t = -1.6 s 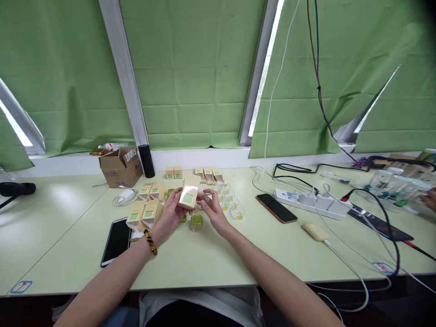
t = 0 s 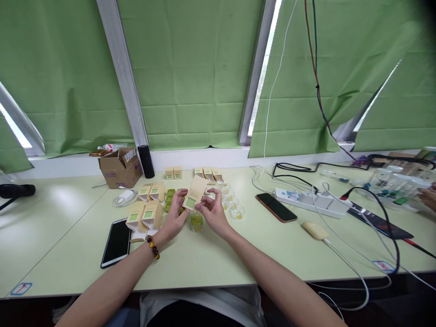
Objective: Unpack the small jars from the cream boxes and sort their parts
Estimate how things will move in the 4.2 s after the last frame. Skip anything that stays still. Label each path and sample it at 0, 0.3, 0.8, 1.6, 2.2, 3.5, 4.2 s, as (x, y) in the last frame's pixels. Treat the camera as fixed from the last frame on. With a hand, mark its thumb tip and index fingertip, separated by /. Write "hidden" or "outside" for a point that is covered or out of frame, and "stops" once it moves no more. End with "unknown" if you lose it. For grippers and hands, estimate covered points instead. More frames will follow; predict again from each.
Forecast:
small cream box with green label: (195, 193) (195, 194) (195, 193) (199, 194) (200, 196) (193, 210) (198, 197)
left hand: (191, 208)/(188, 191) (190, 215)/(189, 192) (195, 208)/(189, 193) (193, 207)/(192, 196) (187, 201)/(191, 207) (184, 204)/(184, 205) (188, 206)/(189, 200)
right hand: (196, 203)/(208, 194) (198, 201)/(209, 194) (199, 199)/(208, 191) (202, 197)/(203, 191) (200, 198)/(200, 195) (209, 203)/(206, 207) (204, 202)/(201, 201)

